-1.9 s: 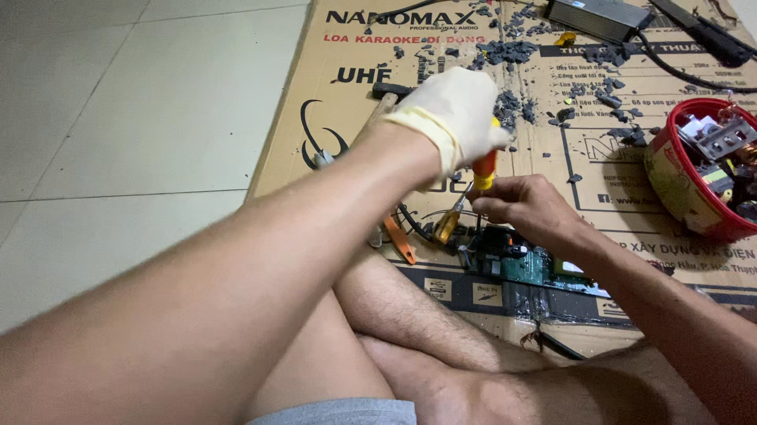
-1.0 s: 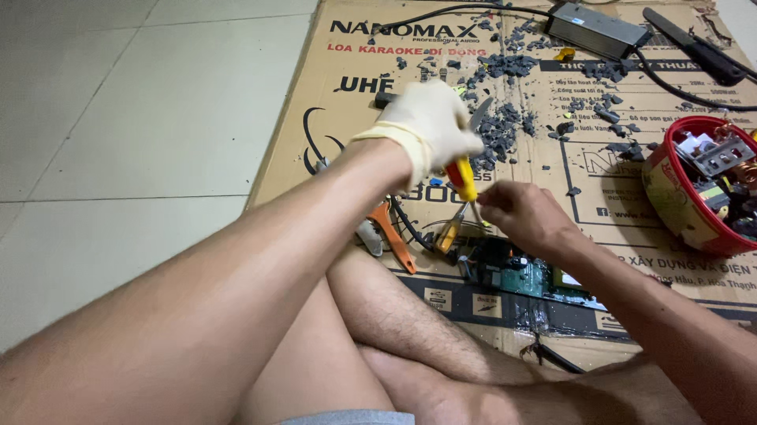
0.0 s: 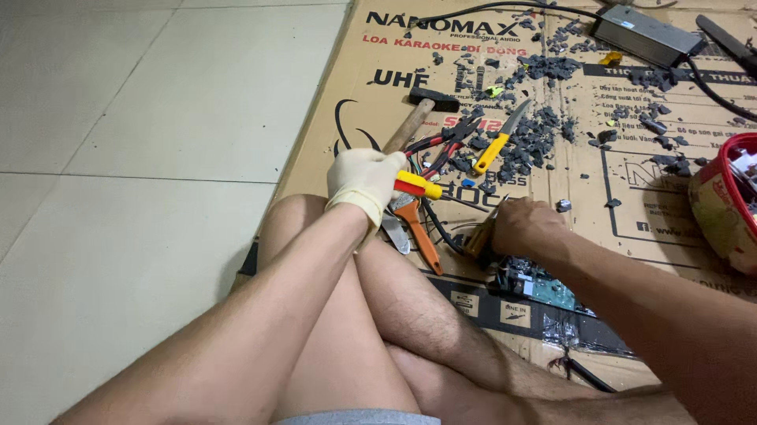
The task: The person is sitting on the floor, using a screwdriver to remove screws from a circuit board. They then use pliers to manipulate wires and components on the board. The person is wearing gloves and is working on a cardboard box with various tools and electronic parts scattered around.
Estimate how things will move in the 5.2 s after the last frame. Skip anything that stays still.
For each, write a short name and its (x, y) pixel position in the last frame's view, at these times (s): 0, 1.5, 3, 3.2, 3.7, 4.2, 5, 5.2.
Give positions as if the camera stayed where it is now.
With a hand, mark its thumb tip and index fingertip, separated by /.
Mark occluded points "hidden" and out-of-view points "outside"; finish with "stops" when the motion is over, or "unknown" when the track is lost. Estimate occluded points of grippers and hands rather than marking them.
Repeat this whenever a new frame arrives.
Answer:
yellow and red screwdriver: (426, 189) (494, 200) (468, 177) (473, 185) (479, 199) (478, 200) (538, 190) (549, 198)
green circuit board with black cord: (556, 290) (580, 287) (573, 283) (573, 283) (576, 286) (576, 288) (583, 290) (583, 293)
left hand: (402, 158)/(396, 161) (506, 156)/(496, 159) (452, 121)/(443, 149) (466, 131)/(458, 155) (477, 151)/(467, 157) (477, 153)/(468, 161) (550, 162)/(573, 148) (575, 168)/(565, 158)
right hand: (507, 230)/(511, 237) (548, 254)/(552, 251) (569, 226)/(578, 230) (589, 211)/(588, 213) (556, 242)/(554, 245) (553, 241)/(551, 246) (519, 228)/(523, 229) (519, 228)/(522, 227)

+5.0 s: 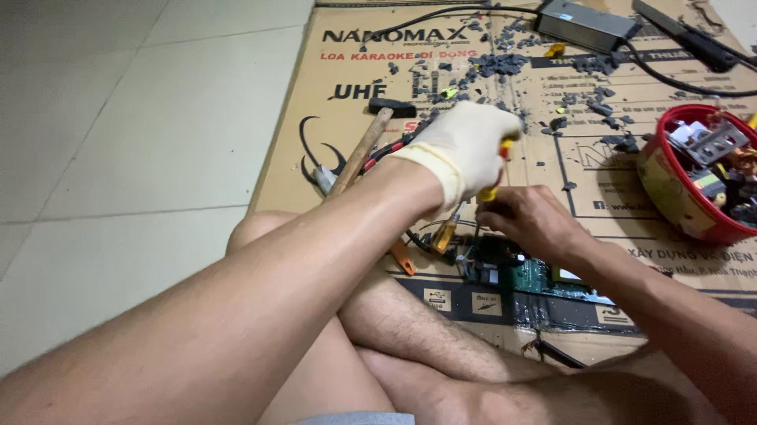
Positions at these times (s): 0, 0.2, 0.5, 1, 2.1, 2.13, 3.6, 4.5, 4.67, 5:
yellow and red screwdriver: (491, 183) (499, 190) (494, 192) (498, 197) (484, 180) (485, 181) (482, 184) (471, 184) (467, 185) (477, 183)
left hand: (497, 156)/(517, 140) (518, 159)/(510, 151) (516, 155)/(520, 148) (530, 146)/(535, 145) (502, 133)/(485, 129) (501, 139)/(490, 134) (511, 150)/(482, 141) (479, 162)/(478, 149) (490, 148)/(459, 143) (478, 168)/(484, 156)
right hand: (481, 222)/(486, 221) (481, 222)/(485, 220) (482, 218)/(486, 221) (474, 223)/(482, 224) (472, 221)/(469, 217) (472, 221)/(469, 217) (474, 225)/(464, 225) (471, 223)/(464, 223) (466, 229)/(462, 222) (469, 228)/(473, 217)

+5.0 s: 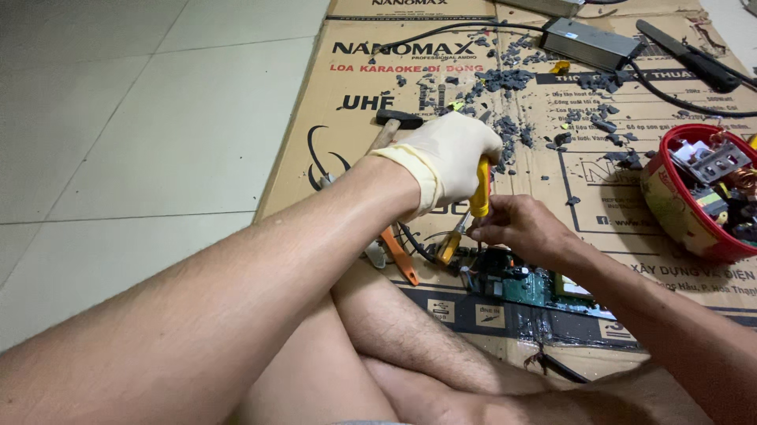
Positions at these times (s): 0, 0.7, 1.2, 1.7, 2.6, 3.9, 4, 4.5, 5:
yellow and red screwdriver: (480, 196) (453, 202) (403, 197) (400, 205) (445, 207) (444, 212) (445, 212) (487, 212) (490, 220)
left hand: (481, 181)/(487, 170) (467, 166)/(440, 179) (378, 170)/(372, 198) (378, 190)/(376, 213) (441, 172)/(426, 188) (439, 180)/(425, 194) (440, 181)/(425, 193) (507, 218)/(476, 209) (534, 178)/(493, 181)
right hand: (471, 239)/(476, 229) (477, 234)/(468, 220) (476, 246)/(481, 250) (474, 243)/(481, 238) (499, 246)/(501, 247) (501, 247)/(503, 246) (499, 245)/(502, 247) (500, 246)/(502, 247) (469, 237)/(481, 230)

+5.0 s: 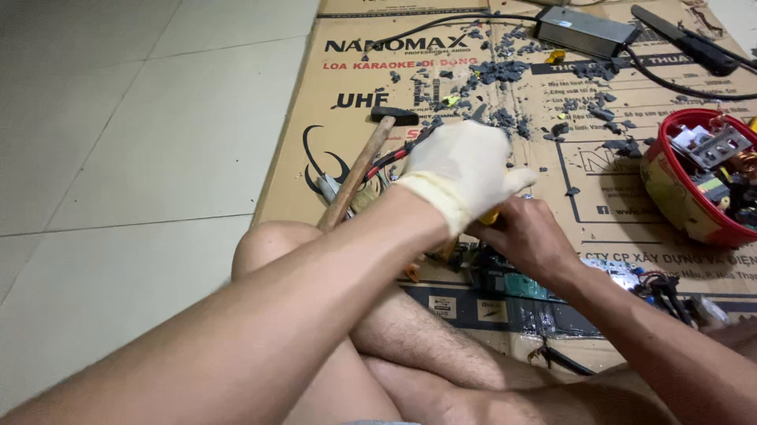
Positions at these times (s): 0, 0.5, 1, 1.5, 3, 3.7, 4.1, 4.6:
yellow and red screwdriver: (488, 215) (494, 194) (480, 185) (475, 183) (461, 188) (459, 182) (452, 194) (453, 195)
green circuit board with black cord: (550, 284) (550, 277) (552, 280) (552, 280) (548, 281) (561, 273) (566, 283) (578, 290)
left hand: (533, 171)/(491, 175) (517, 154)/(506, 148) (523, 141)/(469, 155) (495, 147)/(464, 144) (444, 173)/(468, 159) (464, 155)/(448, 157) (449, 170)/(444, 165) (450, 167)/(449, 161)
right hand: (469, 233)/(481, 226) (471, 228)/(481, 222) (472, 227)/(469, 221) (476, 226)/(468, 224) (468, 232)/(462, 231) (510, 245)/(505, 232) (509, 269)/(507, 255) (497, 248)/(496, 252)

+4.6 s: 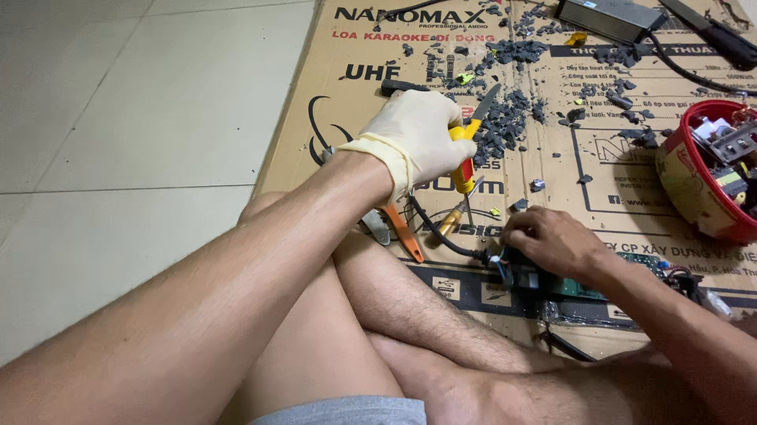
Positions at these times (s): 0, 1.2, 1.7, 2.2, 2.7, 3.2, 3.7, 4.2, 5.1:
yellow and red screwdriver: (464, 175) (435, 207) (423, 193) stops
green circuit board with black cord: (582, 277) (586, 280) (577, 284) (571, 283) (573, 287) (573, 287) (573, 287) (583, 286) (582, 252)
left hand: (466, 144)/(464, 138) (410, 209)/(404, 203) (478, 270)/(468, 273) (479, 237)/(474, 245) (488, 241)/(487, 247) (713, 173)/(664, 176) (665, 183)/(633, 195) (484, 251)/(476, 246) (459, 233)/(449, 240)
right hand: (505, 232)/(502, 236) (490, 231)/(499, 240) (486, 250)/(496, 243) (500, 235)/(508, 229) (523, 225)/(523, 219) (671, 195)/(665, 190) (669, 186)/(670, 177) (535, 316)/(534, 253) (527, 267)/(543, 214)

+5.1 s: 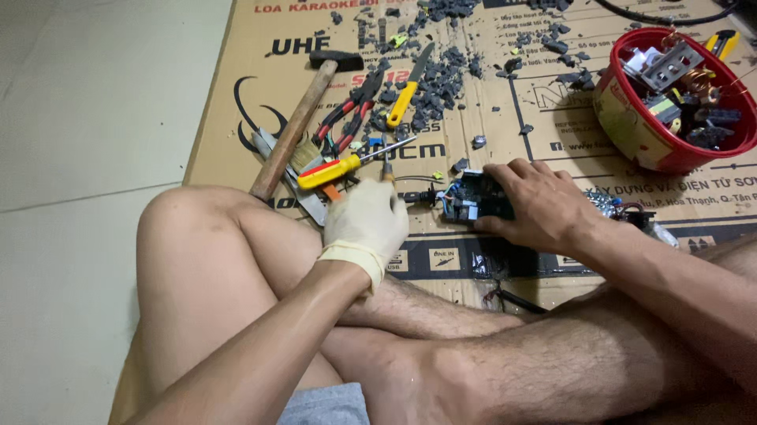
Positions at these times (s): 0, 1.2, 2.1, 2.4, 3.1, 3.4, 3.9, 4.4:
small amber-handled screwdriver: (387, 174) (387, 174) (387, 174) (387, 174) (389, 180) (389, 182) (390, 186) (401, 192)
left hand: (400, 200)/(393, 210) (358, 228)/(344, 220) (358, 199)/(349, 209) (390, 192)/(388, 193) (395, 203)/(400, 199) (416, 211)/(417, 217) (394, 228)/(416, 198) (431, 243)/(407, 235)
right hand: (473, 226)/(486, 171) (469, 212)/(493, 169) (470, 215)/(494, 167) (472, 218)/(494, 167) (489, 227)/(496, 169) (490, 229)/(493, 170) (486, 229)/(493, 172) (483, 229)/(492, 169)

